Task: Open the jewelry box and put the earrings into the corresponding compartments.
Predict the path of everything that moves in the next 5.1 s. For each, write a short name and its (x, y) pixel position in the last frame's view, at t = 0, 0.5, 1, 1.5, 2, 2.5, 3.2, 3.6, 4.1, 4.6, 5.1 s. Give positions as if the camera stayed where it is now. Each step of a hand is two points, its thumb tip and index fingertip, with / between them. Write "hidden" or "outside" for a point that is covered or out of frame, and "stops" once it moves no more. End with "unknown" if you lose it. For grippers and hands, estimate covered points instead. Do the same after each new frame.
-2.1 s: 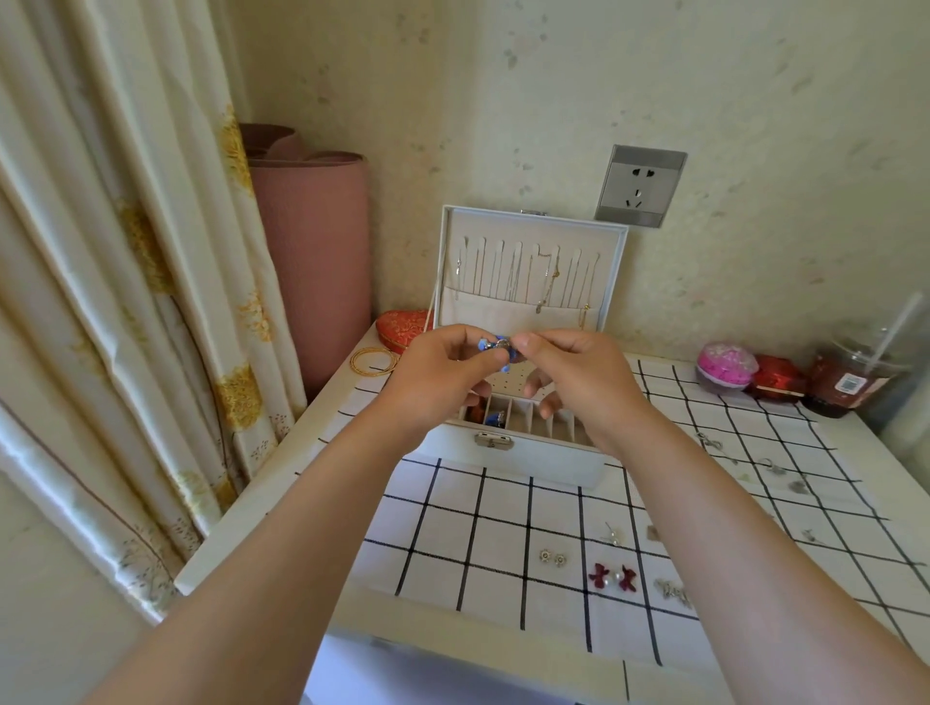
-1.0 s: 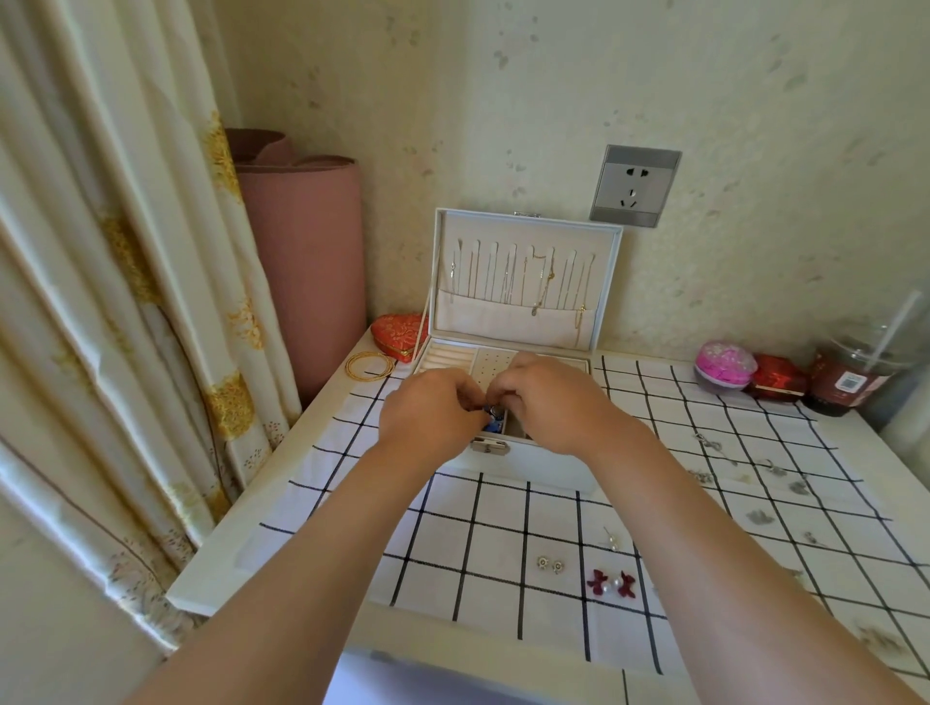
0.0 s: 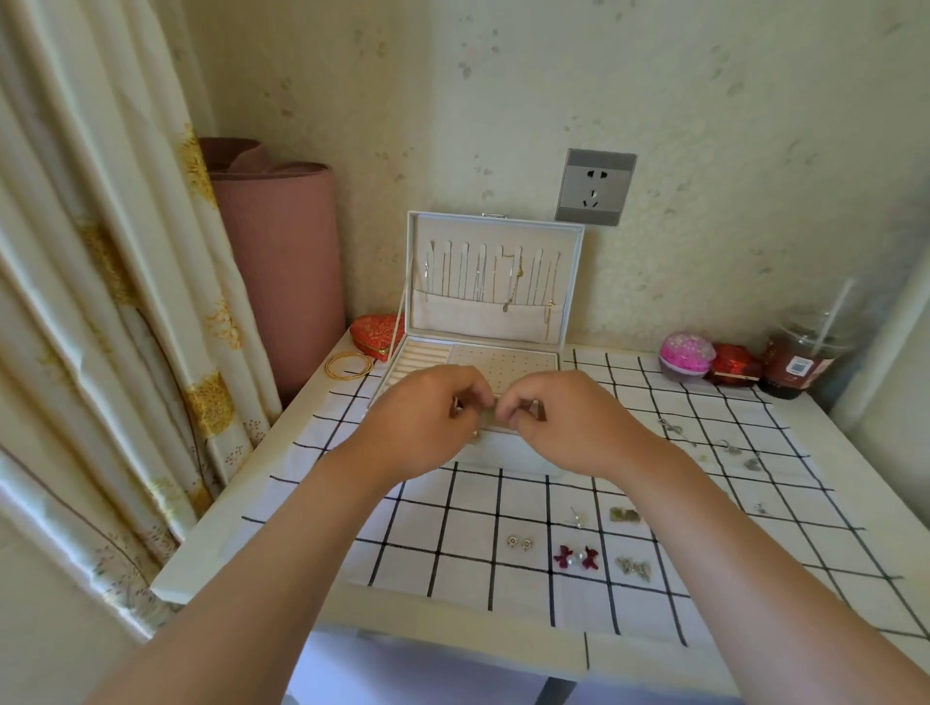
red bow pearl earring: (587, 557) (588, 559) (582, 543) (535, 426) (473, 346) (439, 337) (433, 324) (447, 367) (451, 372) stops
red bow pearl earring: (565, 555) (569, 552) (555, 521) (523, 422) (466, 350) (434, 339) (403, 337) (408, 351) (410, 354) (426, 340) (467, 340)
left hand: (473, 406)/(496, 406) (585, 560)/(577, 531) (559, 513)/(565, 515) (522, 420)/(531, 423) (467, 351)/(480, 359) (440, 337)/(449, 349) (391, 333)/(409, 338) (396, 348)/(410, 337) (402, 351)/(414, 342) (420, 337)/(429, 341) (457, 339)/(465, 345)
right hand: (512, 415)/(494, 423) (590, 567)/(576, 551) (581, 562)/(572, 541) (542, 426)/(534, 416) (482, 346)/(471, 339) (444, 341)/(438, 330) (437, 329)/(433, 318) (447, 371)/(445, 366) (454, 374)/(446, 370) (435, 354)/(414, 336) (465, 348)/(460, 341)

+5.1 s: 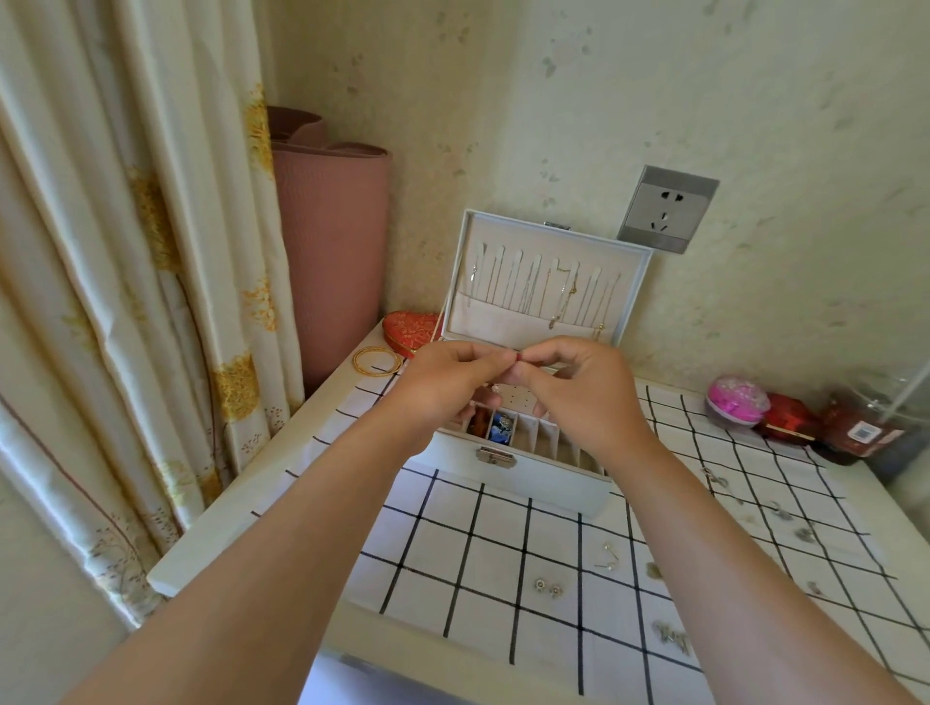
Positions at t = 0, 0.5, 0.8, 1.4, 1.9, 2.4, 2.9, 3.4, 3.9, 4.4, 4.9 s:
red bow pearl earring: (517, 356) (499, 390) stops
round silver earring: (555, 589) (555, 589) (555, 589) (555, 589) (555, 589) (555, 575) (568, 460) (584, 387) (598, 388) (583, 393) (588, 399)
round silver earring: (541, 584) (541, 584) (541, 584) (541, 584) (541, 584) (547, 575) (560, 460) (577, 388) (569, 370) (562, 389) (568, 386)
left hand: (508, 354)/(514, 361) (474, 393)/(488, 374) (478, 409)/(502, 381) (495, 404)/(495, 359) (541, 569)/(539, 547) (549, 581)/(553, 575) (566, 463)/(558, 457) (582, 393)/(582, 389) (566, 367)/(566, 362) (562, 387)/(562, 385) (570, 384)/(568, 383)
right hand: (514, 364)/(510, 356) (507, 395)/(499, 393) (509, 398)/(501, 406) (533, 401)/(509, 384) (559, 596)/(536, 574) (555, 582)/(546, 573) (563, 467)/(563, 459) (583, 401)/(581, 382) (602, 389)/(597, 380) (597, 398)/(582, 403) (595, 398)/(585, 403)

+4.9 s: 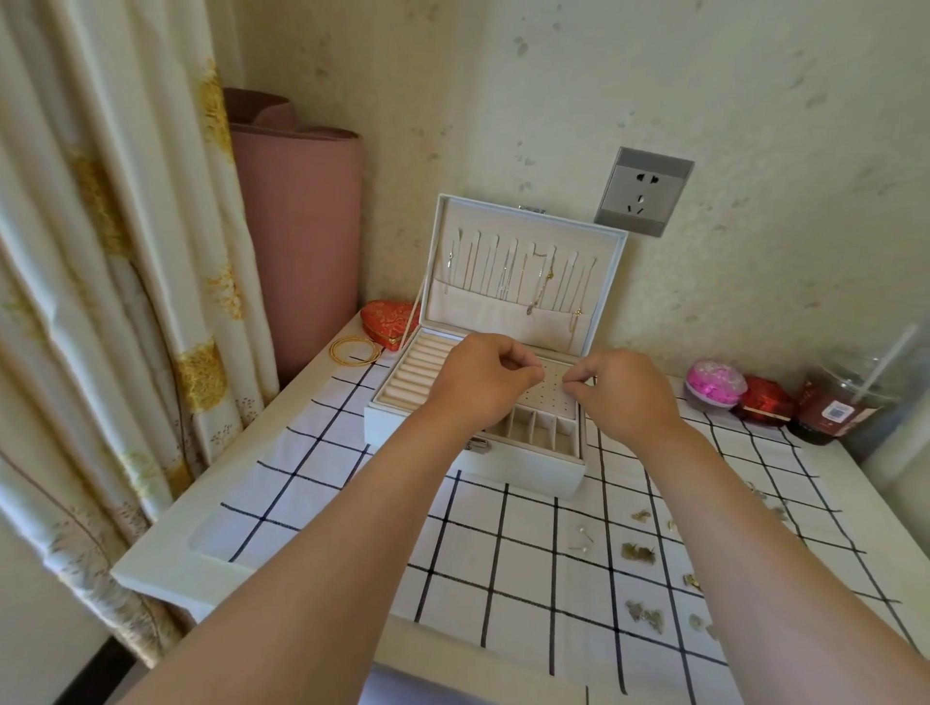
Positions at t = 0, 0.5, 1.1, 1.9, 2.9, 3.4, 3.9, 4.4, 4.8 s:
round silver earring: (542, 371) (559, 350) (568, 386) (567, 389) hidden hidden hidden hidden hidden
small pearl earring: (584, 533) (584, 533) (584, 533) (584, 533) (599, 521) (601, 456) (568, 390) stops
small pearl earring: (581, 548) (581, 548) (581, 548) (581, 548) (588, 555) (579, 465) (540, 399) (536, 397) (548, 390)
left hand: (544, 368)/(542, 368) (555, 343)/(557, 347) (554, 414)/(551, 390) (557, 418)/(550, 390) (598, 555)/(605, 545) (575, 472)/(585, 467) (537, 394)/(548, 391) (530, 394)/(542, 390) (544, 386)/(552, 393)
right hand: (572, 382)/(562, 387) (559, 362)/(558, 343) (572, 381)/(564, 377) (584, 397)/(564, 389) (593, 525)/(572, 524) (601, 456)/(602, 457) (572, 392)/(568, 389) (579, 392)/(572, 397) (572, 397)/(562, 393)

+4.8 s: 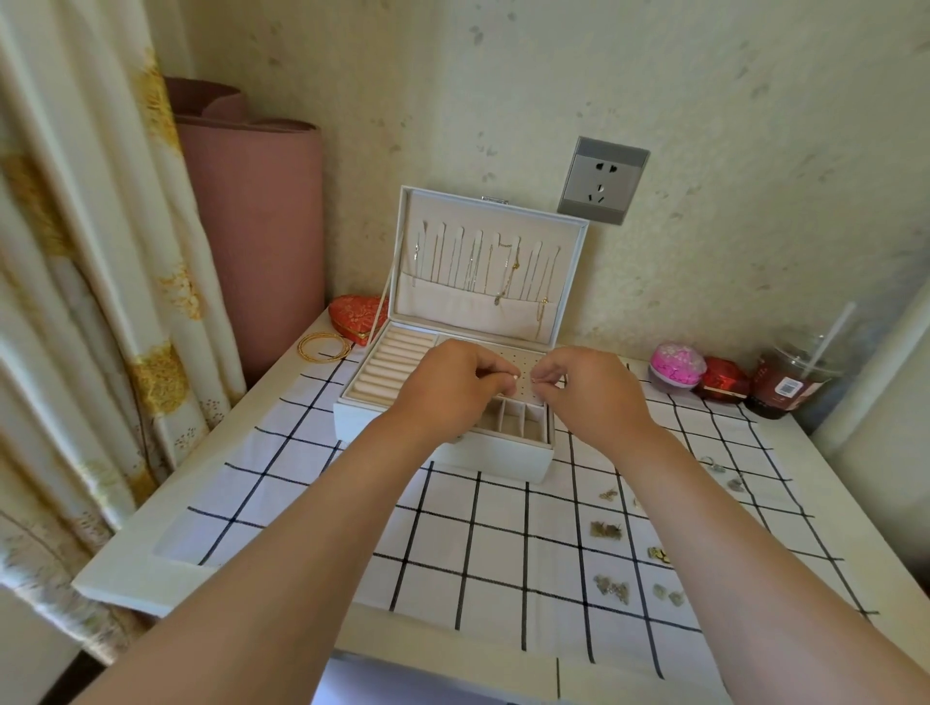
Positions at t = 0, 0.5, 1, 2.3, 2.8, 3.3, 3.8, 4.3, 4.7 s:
small pearl earring: (516, 378) (537, 356) (534, 384) hidden hidden hidden hidden hidden hidden
small gold earring: (612, 493) (612, 493) (612, 493) (617, 488) (626, 455) (625, 428) (565, 374) (516, 336) (522, 338)
small gold earring: (604, 496) (604, 496) (604, 496) (605, 493) (609, 461) (612, 431) (552, 370) (510, 336) (518, 340)
left hand: (511, 375)/(519, 381) (535, 349)/(539, 365) (534, 410)/(526, 379) (624, 482)/(627, 469) (626, 491)/(619, 477) (624, 419)/(627, 415) (563, 371)/(568, 361) (513, 335)/(514, 341) (515, 339)/(519, 336)
right hand: (539, 384)/(529, 380) (537, 368)/(537, 348) (539, 386)/(532, 386) (624, 488)/(604, 479) (632, 458)/(622, 458) (628, 432)/(626, 423) (573, 370)/(562, 384) (520, 338)/(516, 332) (526, 338)/(521, 333)

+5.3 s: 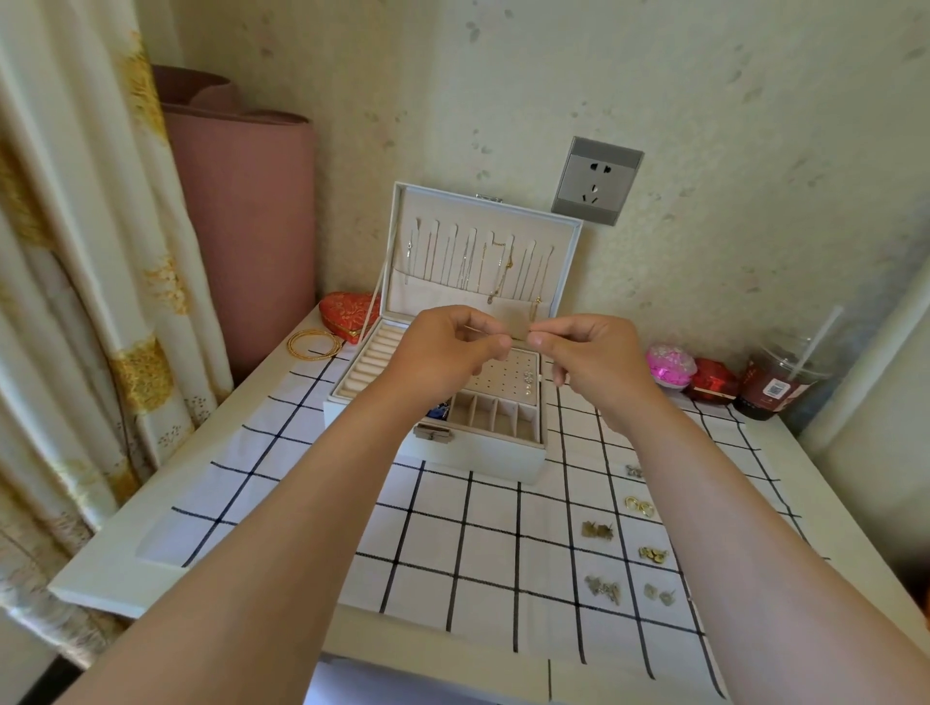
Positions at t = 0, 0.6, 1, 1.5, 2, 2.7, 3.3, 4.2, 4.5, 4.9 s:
small gold earring: (527, 339) (517, 380) (513, 384) (520, 388) stops
small gold earring: (511, 342) (511, 343) (507, 341) (518, 335) (532, 361) (514, 394) hidden hidden hidden hidden
square bronze earring: (604, 532) (604, 532) (604, 532) (604, 532) (604, 532) (604, 532) (604, 532) (598, 492) (587, 433) (541, 381)
square bronze earring: (590, 529) (590, 529) (590, 529) (590, 529) (590, 529) (590, 529) (590, 529) (585, 491) (585, 431) (535, 382)
left hand: (509, 337)/(506, 334) (511, 335)/(503, 337) (504, 335)/(499, 342) (522, 320)/(521, 331) (516, 356)/(522, 354) (510, 402)/(505, 374) (569, 428)/(572, 412) (605, 500)/(606, 484) (590, 439)/(596, 430) (539, 384)/(539, 384)
right hand: (532, 337)/(529, 330) (524, 376)/(518, 385) (521, 381)/(520, 395) (516, 345)/(514, 328) (536, 357)/(531, 358) (519, 390)/(510, 398) (585, 438)/(567, 439) (599, 495)/(599, 493) (579, 440)/(579, 415) (526, 388)/(528, 372)

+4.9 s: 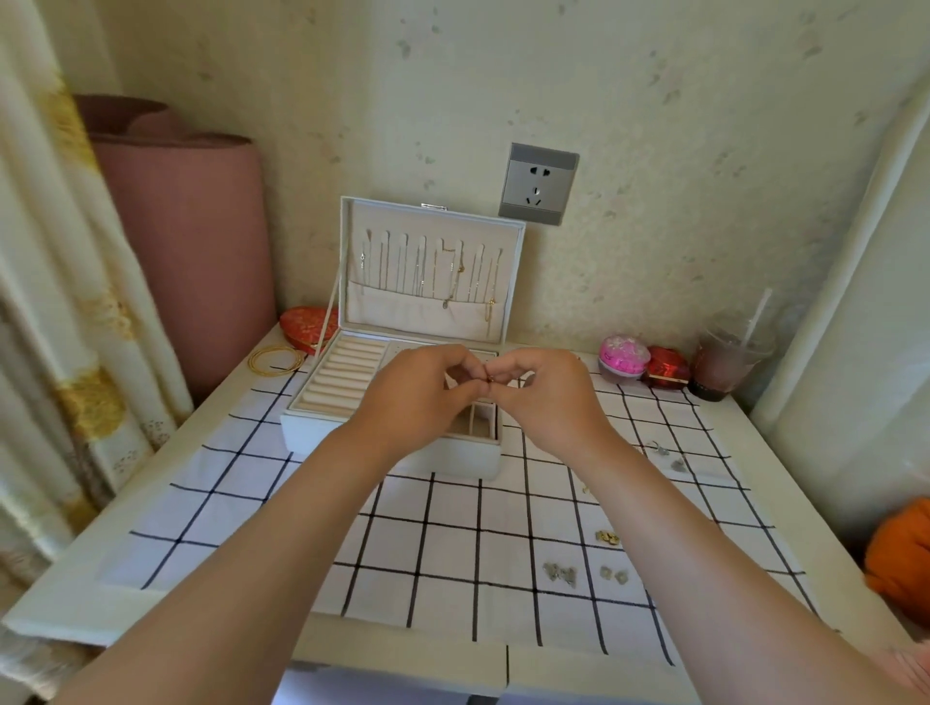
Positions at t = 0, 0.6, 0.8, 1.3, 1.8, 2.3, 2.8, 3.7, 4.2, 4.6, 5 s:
square bronze earring: (490, 379) (428, 316) (415, 333) (396, 338) (398, 348) stops
square bronze earring: (484, 381) (404, 318) (379, 322) (364, 321) (371, 314) (389, 308) (412, 343) (406, 353) stops
left hand: (487, 382)/(487, 382) (406, 318)/(400, 317) (378, 316)/(371, 319) (359, 315)/(357, 318) (366, 307)/(366, 315) (374, 302)/(385, 315) (387, 367)/(386, 351) (391, 365)/(389, 342) (524, 394)/(531, 377) (587, 454)/(592, 445) (598, 460)/(596, 453)
right hand: (476, 387)/(477, 371) (429, 321)/(427, 307) (410, 333)/(410, 332) (396, 332)/(395, 337) (397, 315)/(382, 310) (396, 314)/(394, 305) (412, 337)/(406, 341) (418, 352)/(400, 344) (575, 402)/(553, 399) (605, 458)/(589, 451) (611, 458)/(598, 457)

